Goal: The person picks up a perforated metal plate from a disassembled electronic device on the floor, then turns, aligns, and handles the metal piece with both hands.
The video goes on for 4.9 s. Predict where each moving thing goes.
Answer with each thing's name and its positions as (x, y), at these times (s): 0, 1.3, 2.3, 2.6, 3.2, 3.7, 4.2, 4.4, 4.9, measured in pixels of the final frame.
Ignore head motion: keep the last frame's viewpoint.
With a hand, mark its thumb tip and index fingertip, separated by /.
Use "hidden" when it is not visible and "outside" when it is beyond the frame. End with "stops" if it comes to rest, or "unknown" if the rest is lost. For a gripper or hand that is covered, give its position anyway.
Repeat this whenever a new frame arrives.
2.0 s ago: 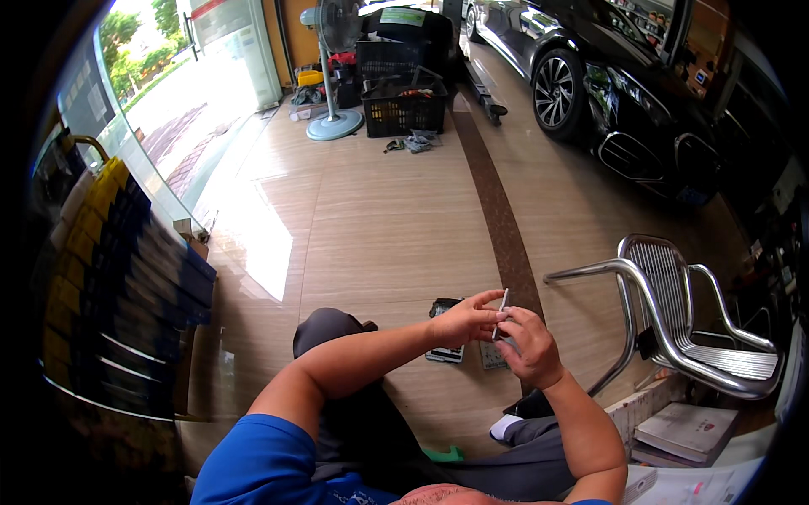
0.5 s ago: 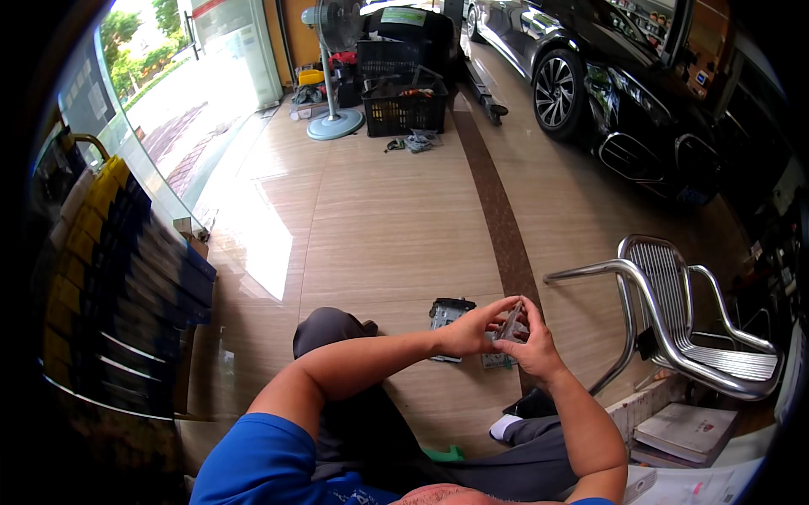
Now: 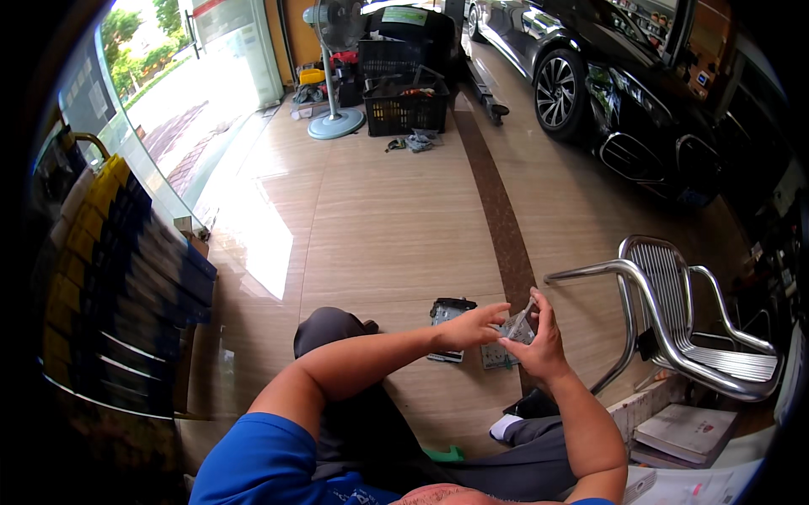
perforated metal plate: (518, 324) (500, 314) (510, 322) (512, 321) (509, 322) stops
left hand: (499, 339)/(509, 303) (503, 316)/(504, 289) (503, 337)/(519, 297) (506, 331)/(523, 299) (504, 330)/(520, 307) (501, 337)/(506, 302) (495, 341)/(507, 303) (491, 339)/(507, 303) (489, 338)/(506, 302)
right hand: (503, 342)/(533, 294) (495, 344)/(525, 297) (487, 348)/(516, 298) (491, 346)/(522, 295) (490, 351)/(516, 296) (498, 341)/(524, 297) (505, 344)/(522, 304) stops

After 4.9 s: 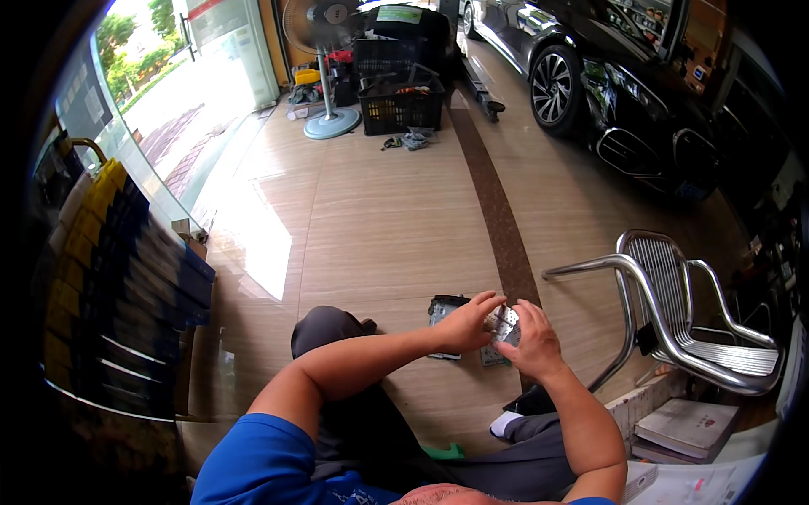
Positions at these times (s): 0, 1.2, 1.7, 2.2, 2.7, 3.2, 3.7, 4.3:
perforated metal plate: (503, 324) (499, 303) (498, 303) (498, 312) (508, 327) (510, 329) (523, 317) (513, 320)
left hand: (486, 334)/(503, 298) (499, 295)/(497, 290) (500, 293)/(497, 286) (502, 321)/(498, 280) (506, 348)/(516, 287) (506, 353)/(519, 292) (503, 343)/(509, 293) (510, 318)/(510, 305)
right hand: (499, 345)/(516, 304) (499, 332)/(503, 303) (497, 336)/(498, 307) (501, 336)/(513, 305) (506, 348)/(514, 312) (509, 348)/(514, 312) (519, 333)/(537, 294) (507, 340)/(521, 301)

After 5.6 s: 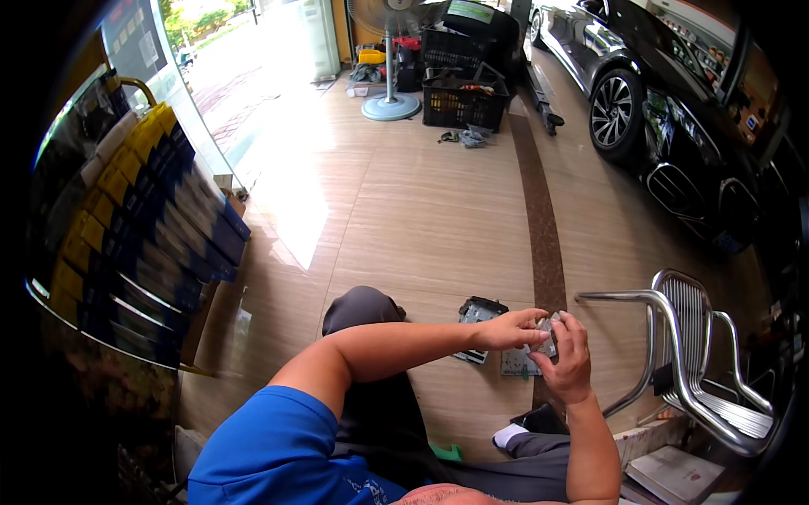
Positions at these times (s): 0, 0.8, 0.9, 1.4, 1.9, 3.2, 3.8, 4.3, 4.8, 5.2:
left hand: (544, 338)/(547, 317) (544, 336)/(547, 320) (544, 342)/(549, 322) (537, 360)/(550, 316) (533, 359)/(550, 305) (542, 324)/(543, 320) (546, 317)/(548, 315) (548, 314)/(545, 311) (547, 330)/(542, 316) (542, 358)/(551, 327)
right hand: (535, 356)/(555, 321) (548, 343)/(566, 316) (552, 342)/(569, 317) (564, 337)/(566, 327) (559, 340)/(567, 325) (536, 362)/(549, 328) (536, 362)/(543, 330) (535, 360)/(546, 327) (547, 351)/(565, 319) (543, 352)/(563, 318)

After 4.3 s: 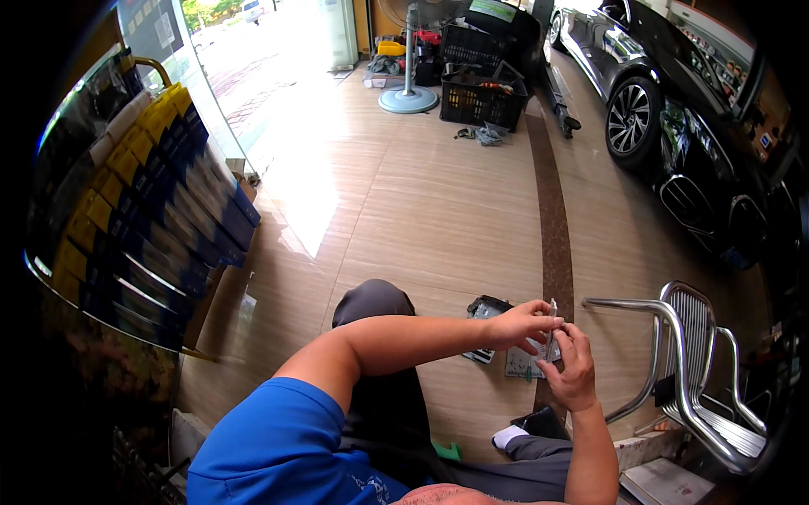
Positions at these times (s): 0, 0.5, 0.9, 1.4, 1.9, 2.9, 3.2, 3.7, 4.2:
left hand: (560, 319)/(556, 315) (557, 334)/(552, 320) (551, 362)/(561, 331) (547, 365)/(566, 329) (559, 340)/(561, 327) (560, 345)/(566, 327) (559, 331)/(566, 326) (560, 342)/(564, 329) (553, 368)/(566, 332)
right hand: (544, 364)/(558, 332) (557, 355)/(577, 325) (553, 356)/(574, 323) (552, 361)/(572, 326) (547, 363)/(570, 327) (544, 365)/(565, 328) (549, 360)/(565, 329) (559, 350)/(566, 336) (562, 350)/(564, 344)

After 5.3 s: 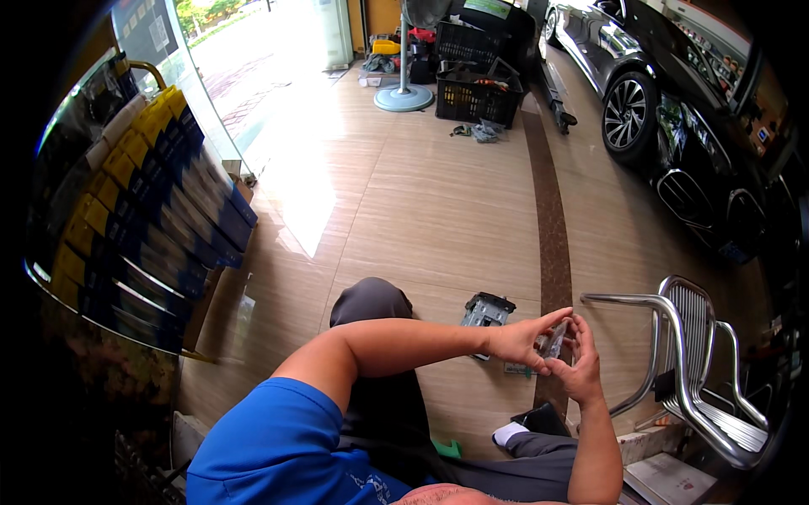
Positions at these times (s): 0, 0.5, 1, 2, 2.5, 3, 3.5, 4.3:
left hand: (544, 373)/(572, 307) (553, 340)/(559, 321) (551, 348)/(556, 314) (542, 368)/(566, 323) (544, 351)/(549, 331) (548, 337)/(554, 327) (551, 334)/(550, 328) (553, 341)/(556, 331)
right hand: (546, 361)/(574, 313) (547, 361)/(585, 314) (547, 355)/(574, 316) (560, 346)/(578, 317) (555, 348)/(588, 314) (542, 353)/(573, 318) stops

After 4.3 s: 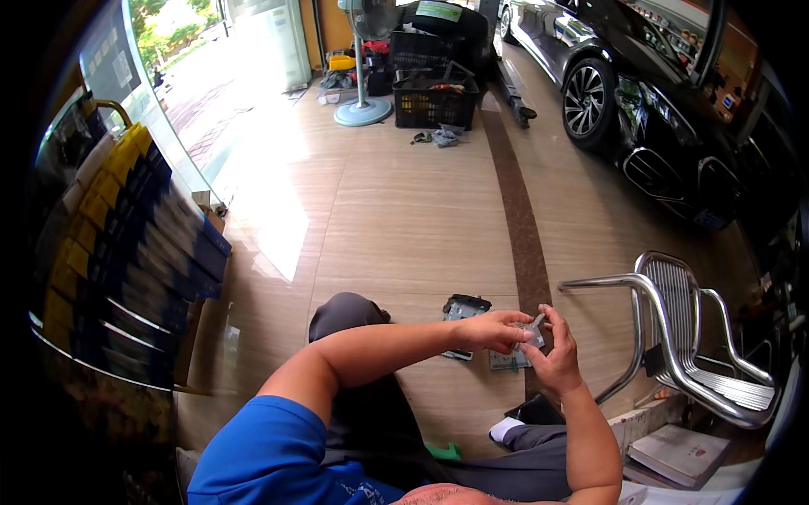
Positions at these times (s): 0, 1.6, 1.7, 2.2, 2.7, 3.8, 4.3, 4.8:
left hand: (528, 332)/(532, 323) (522, 360)/(536, 307) (524, 359)/(537, 308) (528, 317)/(528, 316) (527, 333)/(523, 312) (522, 361)/(545, 313) (527, 353)/(541, 314) (525, 348)/(537, 318)
right hand: (525, 346)/(546, 307) (533, 338)/(538, 319) (535, 338)/(539, 319) (526, 350)/(538, 320) (511, 357)/(528, 325) (533, 335)/(545, 308) (535, 337)/(552, 309) (530, 346)/(548, 310)

